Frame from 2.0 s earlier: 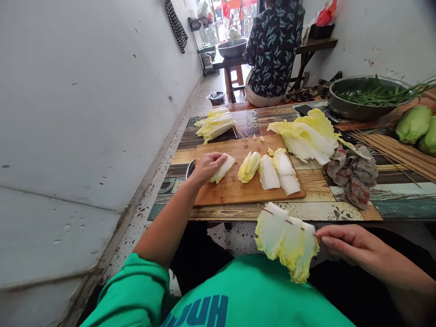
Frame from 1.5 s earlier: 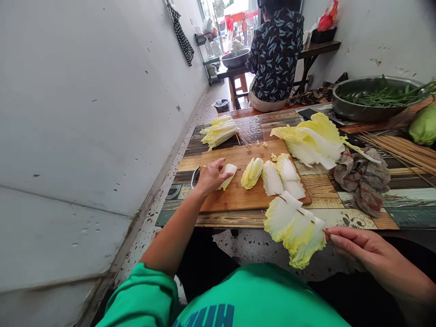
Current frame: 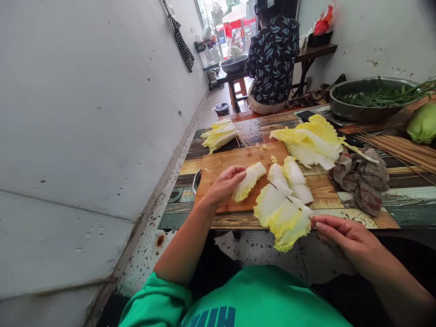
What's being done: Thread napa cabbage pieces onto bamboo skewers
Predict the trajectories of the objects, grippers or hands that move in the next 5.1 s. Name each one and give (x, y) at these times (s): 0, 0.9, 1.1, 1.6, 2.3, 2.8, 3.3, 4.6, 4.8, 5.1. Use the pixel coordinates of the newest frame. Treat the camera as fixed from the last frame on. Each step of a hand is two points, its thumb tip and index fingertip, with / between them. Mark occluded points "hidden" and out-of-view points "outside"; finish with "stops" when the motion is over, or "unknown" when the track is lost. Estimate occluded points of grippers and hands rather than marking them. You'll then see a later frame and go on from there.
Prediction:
bamboo skewer with cabbage leaves: (283, 213) (282, 217) (282, 218) (282, 219) (284, 220) (287, 223) (289, 228) (282, 221) (278, 216) (275, 214)
napa cabbage piece: (245, 184) (248, 197) (249, 198) (250, 199) (250, 204) (249, 207) (247, 206) (249, 209) (249, 205) (246, 200)
left hand: (252, 172)/(246, 171) (252, 188)/(252, 189) (253, 189)/(253, 190) (257, 190)/(257, 192) (259, 191)/(257, 194) (253, 194)/(253, 195) (251, 193)/(251, 195) (256, 195)/(258, 196) (255, 192)/(256, 194) (251, 186)/(253, 187)
right hand: (315, 223)/(303, 224) (312, 227)/(302, 231) (312, 226)/(301, 231) (312, 227)/(304, 234) (315, 228)/(304, 229) (323, 233)/(310, 234) (322, 236)/(311, 239) (313, 228)/(305, 229) (307, 224)/(299, 224) (305, 219)/(296, 220)

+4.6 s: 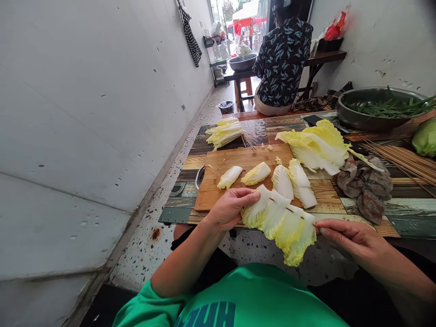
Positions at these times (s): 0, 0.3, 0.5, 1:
bamboo skewer with cabbage leaves: (287, 223) (284, 217) (281, 215) (280, 179)
napa cabbage piece: (256, 208) (256, 204) (253, 200) (263, 153)
left hand: (265, 195)/(265, 197) (264, 192)/(263, 194) (259, 185)/(259, 187) (236, 172)/(244, 169)
right hand: (319, 231)/(309, 232) (314, 227)/(302, 227) (311, 222)/(300, 223) (311, 199)/(304, 205)

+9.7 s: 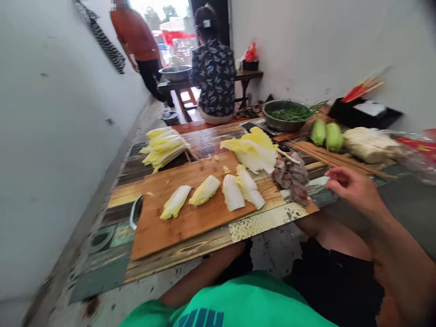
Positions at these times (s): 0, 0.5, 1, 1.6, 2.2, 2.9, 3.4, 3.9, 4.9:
thin bamboo skewer: hidden (264, 255) (262, 240) (255, 256) (267, 239) (266, 241) (273, 255) (273, 255) (273, 262)
napa cabbage piece: (205, 190) (205, 190) (205, 190) (205, 182) (231, 225) (239, 251) (234, 253) (235, 251) (240, 264)

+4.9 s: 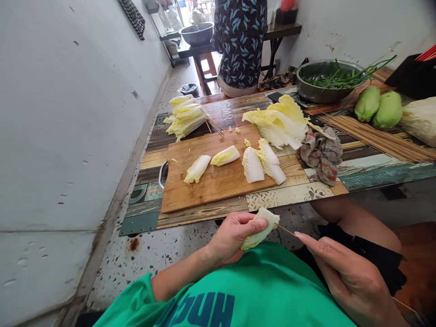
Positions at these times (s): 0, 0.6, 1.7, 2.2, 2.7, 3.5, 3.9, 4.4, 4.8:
napa cabbage piece: (198, 169) (198, 169) (198, 169) (200, 166) (231, 201) (233, 203) (235, 205) (238, 205) (243, 204)
thin bamboo skewer: (293, 233) (292, 240) (267, 222) (268, 216) (278, 220) (286, 220) (286, 220) (283, 216) (287, 217)
napa cabbage piece: (260, 228) (260, 235) (266, 238) (268, 230) (279, 234) (290, 239) (290, 242) (287, 240) (291, 242)
left hand: (271, 222)/(269, 232) (267, 225)/(274, 233) (266, 220)/(270, 227) (203, 167)/(198, 164) (235, 197)/(243, 192) (237, 196)/(246, 198) (240, 200)/(248, 204) (245, 201)/(252, 205) (246, 201)/(253, 199)
right hand: (313, 251)/(293, 230) (313, 258)/(293, 243) (292, 239)/(282, 238) (290, 240)/(284, 234) (303, 242)/(294, 236) (314, 245)/(305, 239) (312, 245)/(302, 240) (305, 238)/(297, 236) (310, 241)/(301, 238)

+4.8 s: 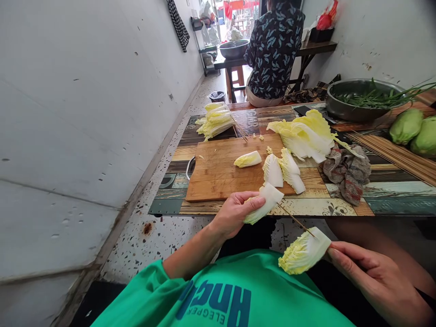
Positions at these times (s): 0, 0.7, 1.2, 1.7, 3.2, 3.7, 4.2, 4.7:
napa cabbage piece: (264, 203) (261, 209) (272, 219) (273, 216) (298, 217) (295, 212) stops
thin bamboo skewer: (302, 226) (300, 231) (293, 226) (293, 223) (312, 218) stops
napa cabbage piece: (305, 252) (301, 253) (296, 249) (294, 245) (307, 236) (305, 232) stops
small napa cabbage piece: (247, 159) (247, 159) (247, 159) (247, 159) (255, 161) (233, 143) (266, 193) (245, 185)
left hand: (268, 199)/(273, 201) (269, 205)/(271, 207) (283, 218)/(277, 225) (281, 212)/(275, 221) (255, 160)/(257, 157) (236, 128)/(244, 127) (265, 185)/(273, 181) (244, 174)/(256, 172)
right hand: (326, 253)/(315, 250) (324, 255)/(312, 251) (316, 249)/(302, 243) (315, 246)/(301, 239) (330, 241)/(321, 240) (329, 237)/(317, 235) stops

